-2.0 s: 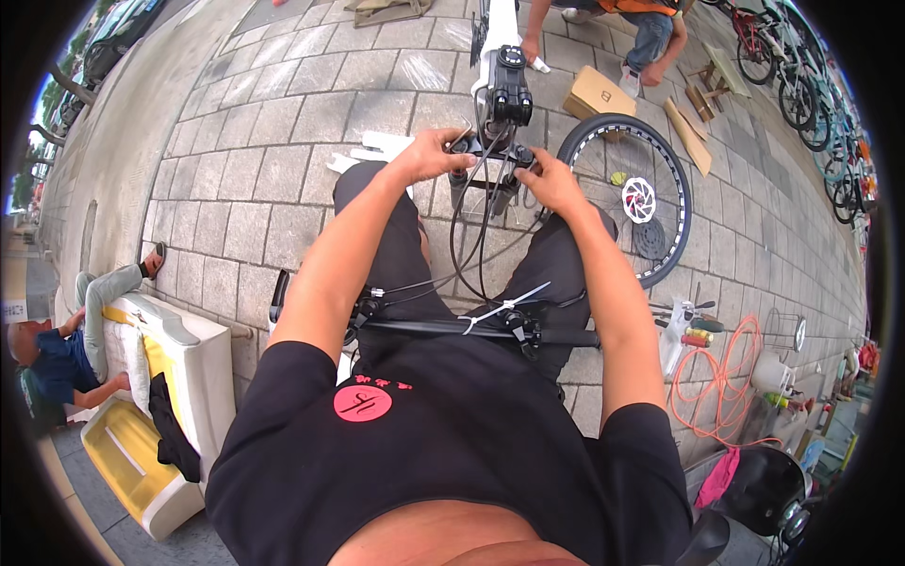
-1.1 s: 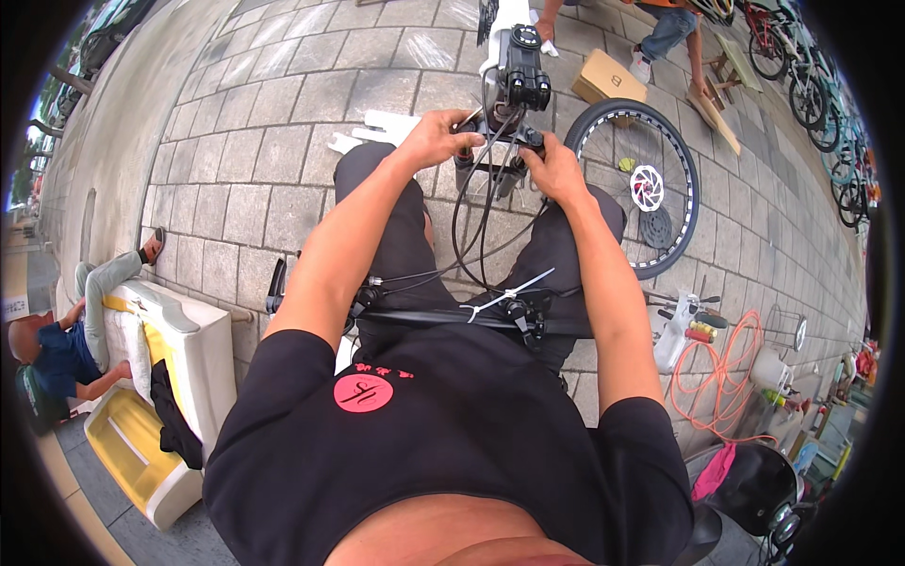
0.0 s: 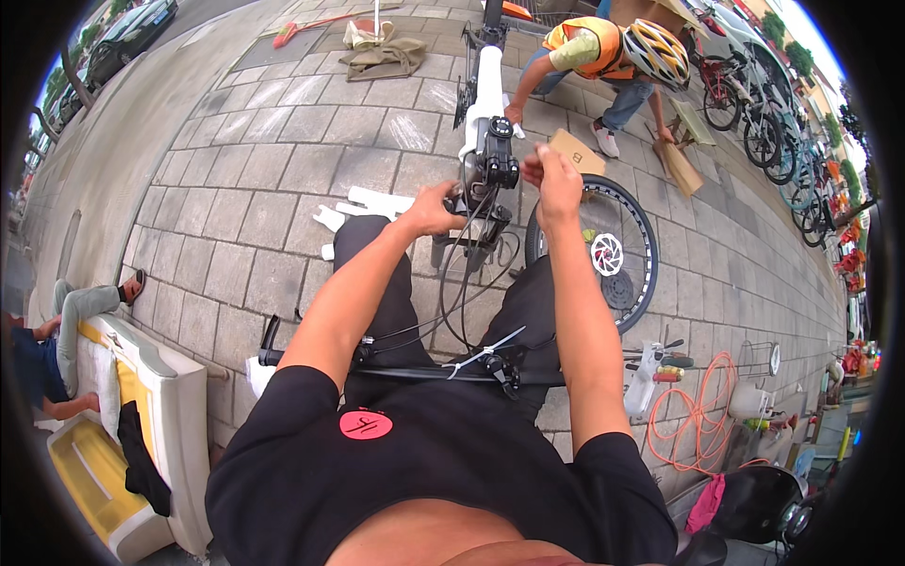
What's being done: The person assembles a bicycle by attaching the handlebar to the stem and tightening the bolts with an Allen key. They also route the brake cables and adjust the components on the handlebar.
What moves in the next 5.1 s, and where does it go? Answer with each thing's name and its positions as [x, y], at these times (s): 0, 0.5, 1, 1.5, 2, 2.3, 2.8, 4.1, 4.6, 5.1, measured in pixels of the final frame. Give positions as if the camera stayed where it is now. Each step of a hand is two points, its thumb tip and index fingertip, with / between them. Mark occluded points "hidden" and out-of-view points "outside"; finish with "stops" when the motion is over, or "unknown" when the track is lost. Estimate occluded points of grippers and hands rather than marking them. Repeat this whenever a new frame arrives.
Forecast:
left hand: [466, 221]/[460, 188] [496, 223]/[461, 204] [496, 218]/[460, 202] [455, 227]/[449, 203] [448, 219]/[451, 202] [451, 222]/[456, 202] [452, 219]/[453, 196] [460, 213]/[462, 191] [456, 214]/[457, 194] [452, 215]/[454, 195]
right hand: [540, 151]/[534, 146] [564, 115]/[565, 111] [571, 125]/[574, 120] [519, 218]/[521, 199] [501, 224]/[510, 207] [503, 226]/[511, 208] [521, 189]/[527, 158] [505, 225]/[517, 208] stops

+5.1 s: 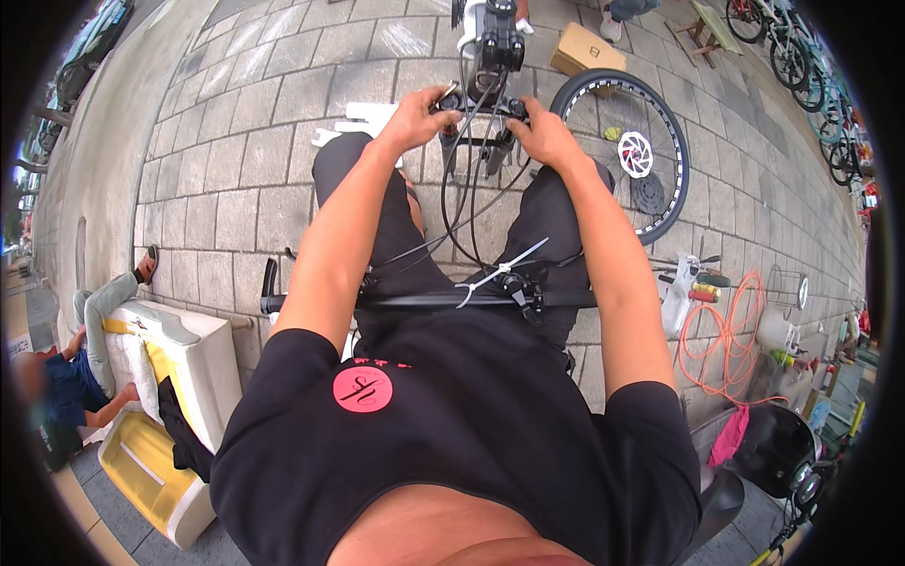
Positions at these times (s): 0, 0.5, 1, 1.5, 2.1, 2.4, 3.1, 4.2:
left hand: [454, 115]/[455, 94] [475, 123]/[462, 80] [485, 113]/[471, 102] [466, 106]/[460, 106] [465, 106]/[464, 106] [462, 109]/[460, 107] [466, 113]/[455, 96] [463, 113]/[462, 95]
right hand: [513, 123]/[525, 102] [528, 81]/[553, 105] [325, 123]/[353, 117] [377, 95]/[389, 90] [318, 146]/[317, 144] [407, 89]/[409, 86] [391, 163]/[416, 157] [512, 123]/[524, 110]

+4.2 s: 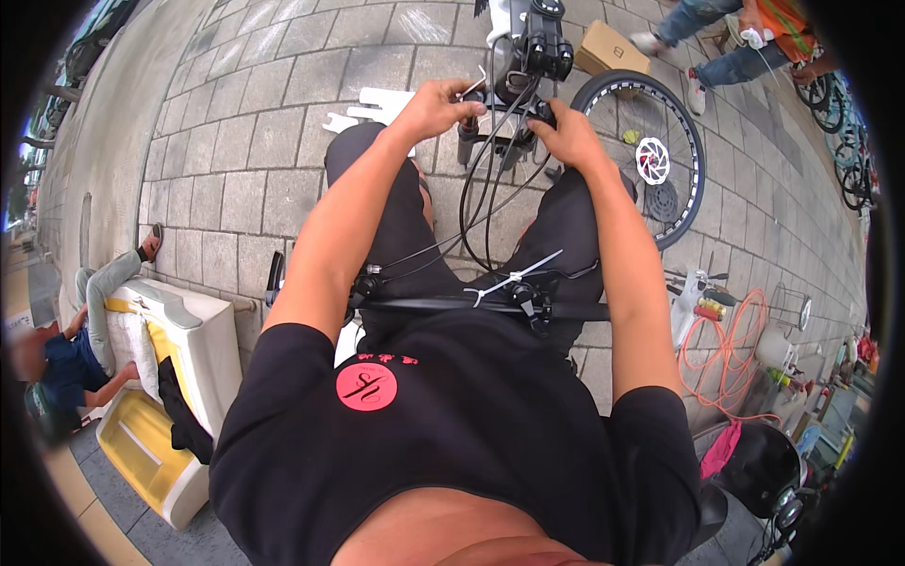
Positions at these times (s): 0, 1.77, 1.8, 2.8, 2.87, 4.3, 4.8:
white bicycle with black fork and stem: [519, 79] [512, 84] [513, 82] [519, 53] [523, 56] [513, 79] [512, 82]
right hand: [533, 123]/[545, 111] [530, 126]/[545, 117] [530, 126]/[545, 117] [495, 49]/[560, 5] [502, 51]/[561, 9] [548, 131]/[552, 103] [531, 126]/[539, 109]

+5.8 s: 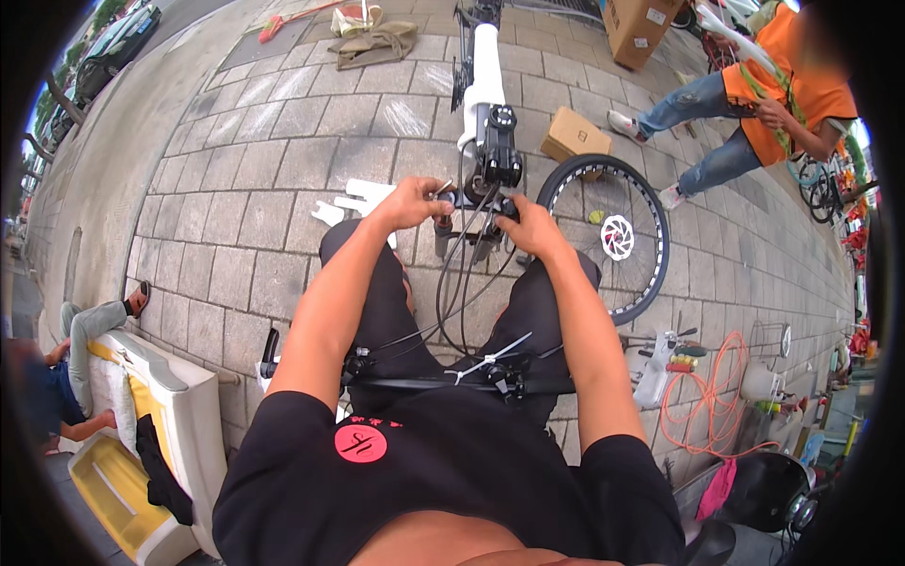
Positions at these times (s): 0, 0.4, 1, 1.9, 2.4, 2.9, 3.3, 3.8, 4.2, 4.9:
white bicycle with black fork and stem: [486, 183] [490, 180] [487, 179] [488, 181] [488, 179] [487, 176] [482, 177] [470, 159] [491, 162] [491, 162]
short silver Allen key: [443, 188] [448, 191] [445, 191] [445, 191] [448, 185] [448, 182] [442, 187] [427, 186] [384, 125] [516, 298]
left hand: [448, 209]/[452, 195] [454, 207]/[456, 193] [452, 208]/[453, 193] [452, 208]/[452, 192] [451, 207]/[453, 193] [453, 206]/[454, 192] [445, 207]/[449, 194] [433, 198]/[433, 193] [379, 129]/[390, 128] [499, 369]/[517, 369]
right hand: [501, 220]/[511, 205] [503, 220]/[514, 206] [502, 220]/[515, 207] [503, 219]/[516, 211] [502, 218]/[516, 208] [503, 217]/[515, 208] [500, 219]/[513, 207] [495, 220]/[499, 201] [544, 216]/[541, 222] [529, 283]/[515, 288]

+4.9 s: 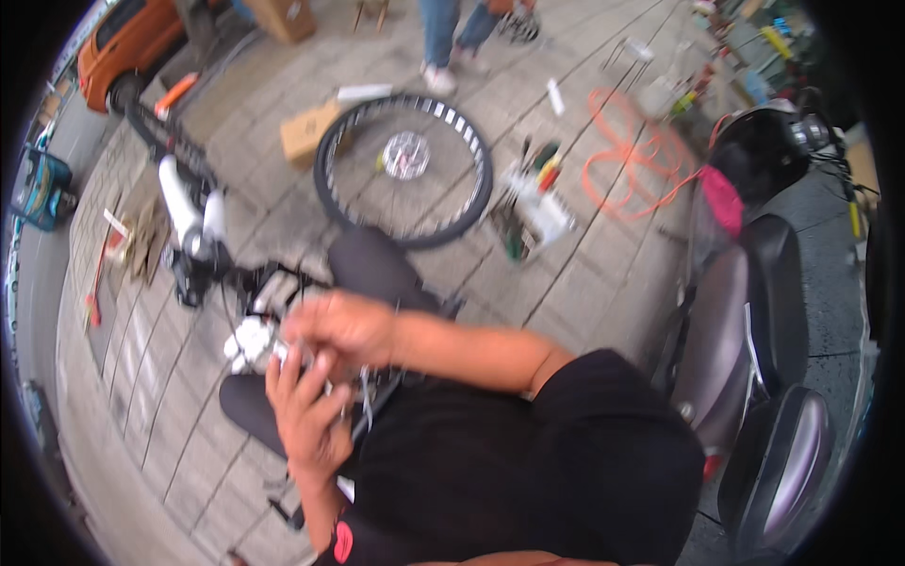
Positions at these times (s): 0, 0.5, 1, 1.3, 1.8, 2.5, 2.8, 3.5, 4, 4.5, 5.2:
long silver Allen key: hidden hidden hidden hidden hidden [350, 252] [288, 390] [256, 330] [251, 320] stops
left hand: [340, 398]/[340, 391] [366, 383]/[362, 370] [370, 373]/[364, 357] [376, 371]/[375, 355] [375, 380]/[375, 361] [321, 323]/[344, 309] [268, 368]/[271, 345] [229, 318]/[249, 304] [226, 304]/[247, 293] [222, 305]/[246, 289] [223, 307]/[241, 298]
right hand: [290, 324]/[288, 337] [475, 268]/[480, 274] [478, 254]/[487, 250] [508, 188]/[523, 187] [523, 181]/[530, 193] [360, 283]/[373, 272] [341, 396]/[339, 375] [287, 341]/[290, 363] [279, 330]/[282, 357] [269, 335]/[267, 363] [252, 335]/[277, 353]

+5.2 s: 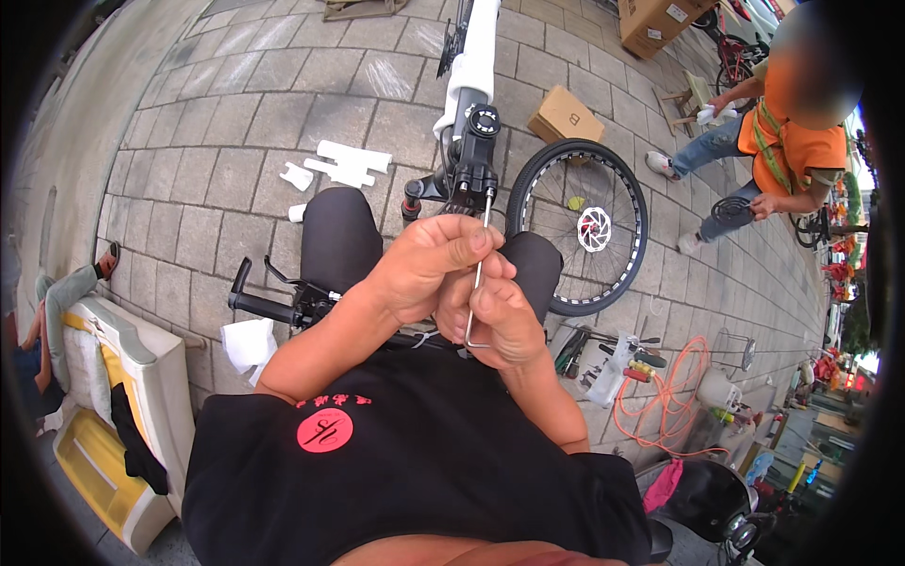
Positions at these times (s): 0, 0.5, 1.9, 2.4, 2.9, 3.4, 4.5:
long silver Allen key: [478, 273] [477, 274] [480, 275] [481, 270] [507, 272] [527, 309] [547, 286]
left hand: [479, 232]/[495, 245] [478, 233]/[494, 243] [481, 232]/[502, 242] [476, 193]/[509, 217] [508, 182]/[530, 206] [476, 212]/[500, 217] outside
right hand: [478, 292]/[465, 315] [481, 283]/[480, 314] [491, 281]/[471, 305] [489, 289]/[478, 308] [509, 278]/[514, 302] [532, 331]/[529, 333] [550, 288]/[540, 307]

